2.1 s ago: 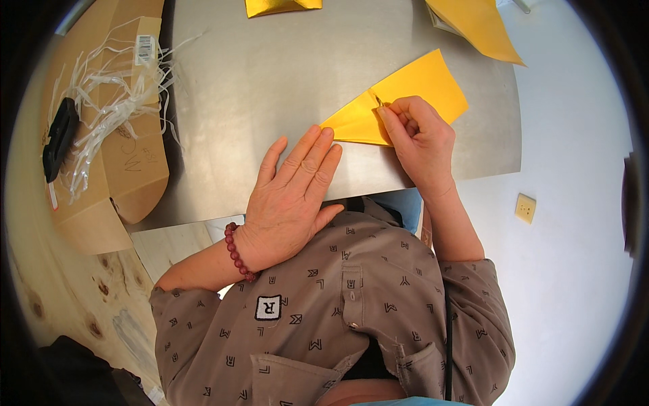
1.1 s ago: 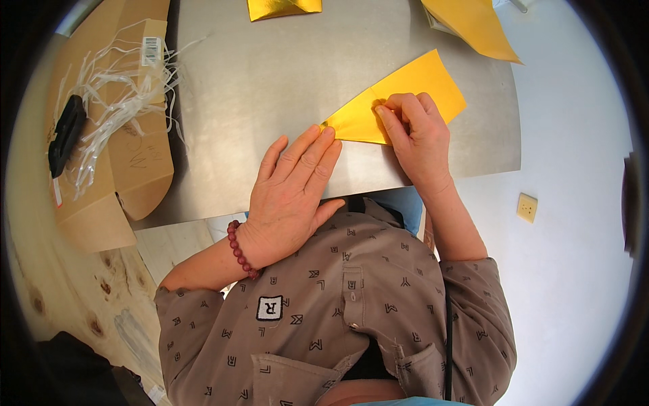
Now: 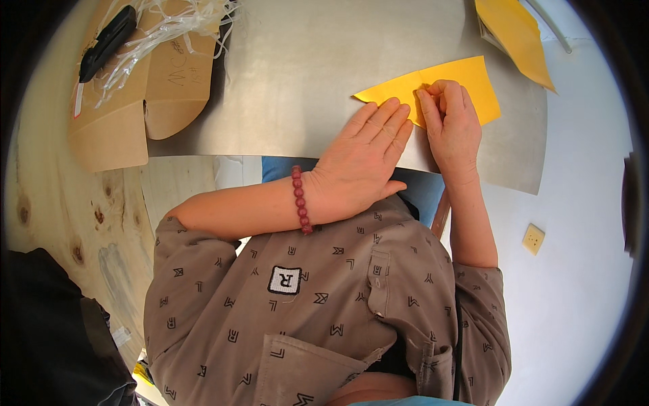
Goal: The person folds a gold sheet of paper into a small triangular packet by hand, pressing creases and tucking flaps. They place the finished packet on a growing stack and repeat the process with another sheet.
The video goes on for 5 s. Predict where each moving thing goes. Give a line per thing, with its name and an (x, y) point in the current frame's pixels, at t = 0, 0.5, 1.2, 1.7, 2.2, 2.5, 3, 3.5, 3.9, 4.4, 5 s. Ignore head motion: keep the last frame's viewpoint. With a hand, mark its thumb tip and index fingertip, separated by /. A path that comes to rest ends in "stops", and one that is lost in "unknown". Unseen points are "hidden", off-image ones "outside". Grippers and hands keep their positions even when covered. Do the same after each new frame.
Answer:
gold foil paper sheet: (431, 83) (431, 83) (438, 82) (441, 84) (447, 94) (443, 96) (442, 80) (431, 97) (446, 109) (437, 109) (416, 116)
left hand: (397, 185)/(409, 123) (369, 179)/(382, 117) (365, 137)/(374, 99) (360, 128)/(372, 100) (356, 124)/(372, 97) (355, 125)/(370, 96) (372, 158)/(385, 128) (471, 198)/(482, 169) (448, 106)/(451, 96) (430, 89)/(445, 79) (344, 129)/(361, 93)
right hand: (421, 92)/(434, 94) (423, 93)/(435, 95) (421, 94)/(432, 94) (425, 103)/(432, 92) (380, 147)/(392, 112) (416, 163)/(425, 132) (449, 142)/(451, 120) (468, 101)/(457, 91) (459, 107)/(457, 93) (434, 120)/(449, 98) (398, 163)/(422, 113)

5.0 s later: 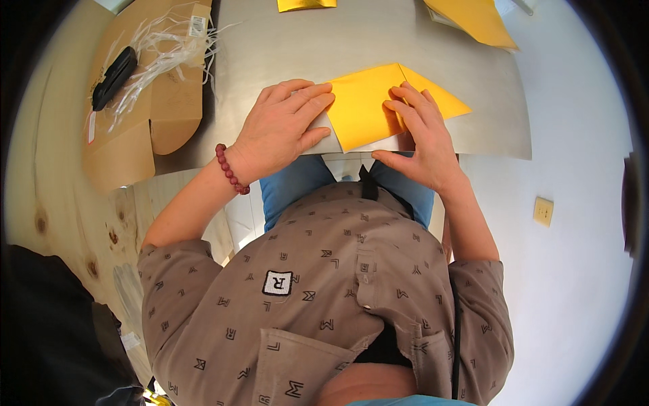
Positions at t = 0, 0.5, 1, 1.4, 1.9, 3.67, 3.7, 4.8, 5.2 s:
gold foil paper sheet: (383, 105) (378, 104) (380, 109) (387, 95) stops
left hand: (321, 130)/(330, 95) (326, 134)/(326, 105) (328, 124)/(337, 100) (317, 116)/(318, 103) (328, 100)/(317, 98) (344, 174)/(348, 116) (343, 174)/(346, 113) (343, 172)/(340, 109) (344, 169)/(340, 109)
right hand: (378, 152)/(388, 100) (373, 155)/(376, 112) (379, 152)/(380, 125) (392, 123)/(394, 121) (394, 107)/(402, 114) (396, 107)/(403, 111) (396, 107)/(403, 111) (391, 107)/(404, 112) (391, 106)/(403, 106)

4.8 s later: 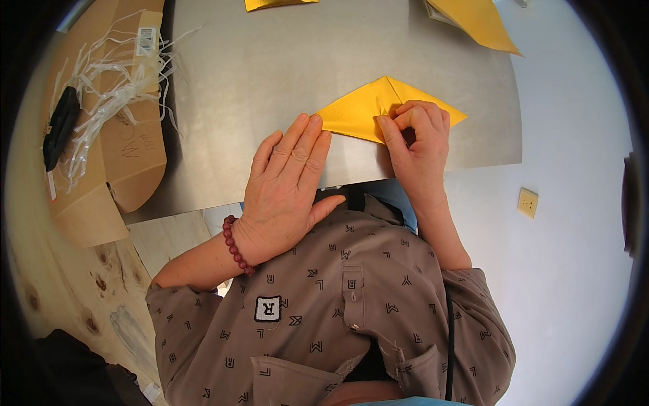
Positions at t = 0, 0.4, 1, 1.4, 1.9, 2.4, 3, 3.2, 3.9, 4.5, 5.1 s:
gold foil paper sheet: (383, 109) (383, 108) (380, 110) (377, 109) (378, 111) (373, 107) (378, 107) (381, 112) (387, 110) (393, 111) (389, 142)
left hand: (332, 198)/(327, 132) (333, 195)/(327, 131) (333, 190)/(326, 130) (341, 174)/(343, 127) (346, 174)/(344, 124) (376, 190)/(373, 133) (326, 166)/(317, 118) (329, 164)/(319, 120) (326, 162)/(315, 120) (323, 164)/(312, 119) (315, 160)/(316, 150)
right hand: (383, 121)/(398, 128) (383, 120)/(397, 121) (383, 118)/(381, 100) (380, 116)/(381, 97) (376, 127)/(381, 97) (377, 126)/(378, 96) (373, 125)/(379, 95) (397, 130)/(408, 99) (384, 162)/(384, 138) (443, 139)/(477, 101) (447, 145)/(446, 126)

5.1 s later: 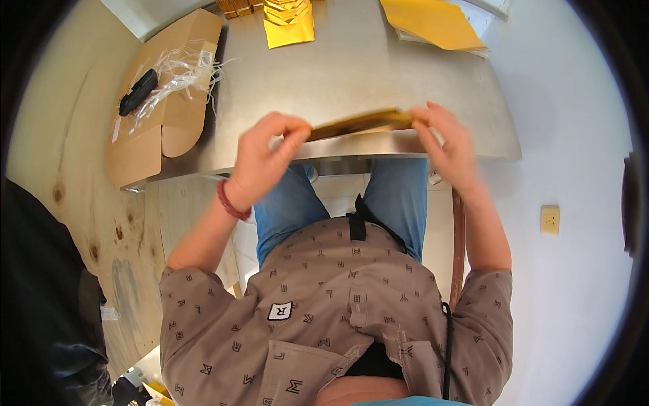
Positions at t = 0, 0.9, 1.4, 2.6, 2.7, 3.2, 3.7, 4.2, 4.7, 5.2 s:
gold foil paper sheet: (360, 123) (372, 111) (368, 113) (366, 115) (365, 116) (366, 116) (366, 115) (369, 114) (350, 107) (361, 100)
left hand: (302, 137)/(303, 130) (374, 135)/(349, 91) (372, 136)/(349, 92) (351, 143)/(344, 106) (337, 145)/(332, 110) (307, 153)/(304, 119) (318, 128)/(320, 103) (322, 132)/(326, 109) (324, 135)/(326, 113) (351, 160)/(346, 126)
right hand: (417, 127)/(411, 108) (381, 129)/(403, 89) (428, 114)/(457, 88) (380, 105)/(373, 88) (380, 105)/(372, 88) (381, 105)/(372, 88) (379, 104)/(372, 88) (402, 135)/(393, 117) (396, 96)/(393, 89) (370, 81)/(373, 70)

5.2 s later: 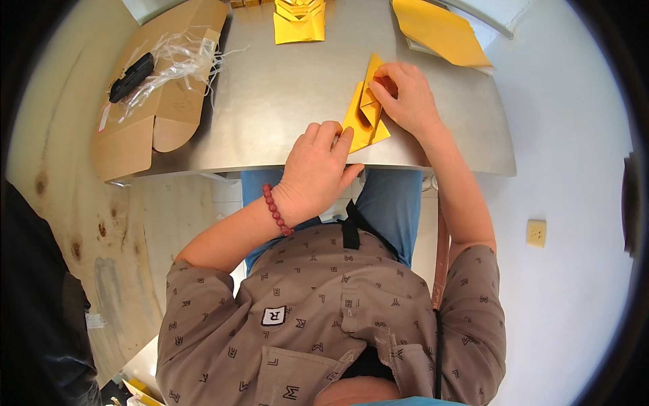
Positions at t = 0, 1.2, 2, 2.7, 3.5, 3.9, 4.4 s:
left hand: (353, 167)/(350, 132) (360, 174)/(360, 134) (358, 174)/(359, 136) (356, 172)/(359, 138) (359, 89)/(363, 80) (360, 102)/(361, 85) (359, 106)/(367, 79)
right hand: (376, 87)/(380, 77) (373, 91)/(377, 77) (370, 92)/(375, 77) (370, 92)/(375, 78) (367, 92)/(373, 75) (371, 103)/(378, 77) (372, 109)/(381, 77)

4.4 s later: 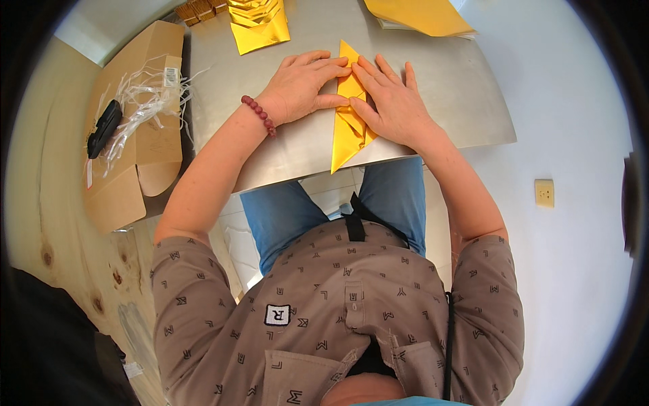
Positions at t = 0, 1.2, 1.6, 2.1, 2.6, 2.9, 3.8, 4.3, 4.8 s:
gold foil paper sheet: (351, 106) (353, 106) (353, 115) (354, 125) (355, 116) (354, 109) (359, 123) (363, 124) (352, 120)
left hand: (341, 100)/(344, 69) (340, 96)/(343, 64) (340, 116)/(340, 75) (344, 137)/(339, 86) (345, 147)/(341, 90) (339, 143)/(343, 93) (349, 143)/(344, 106) (365, 153)/(342, 116) (352, 142)/(358, 139)
right hand: (355, 100)/(358, 64) (380, 161)/(365, 141) (380, 172)/(368, 152) (376, 164)/(369, 144) (371, 158)/(375, 151) (370, 139)/(382, 145) (372, 173)/(367, 172) (377, 171)/(372, 161) (388, 163)/(383, 151)

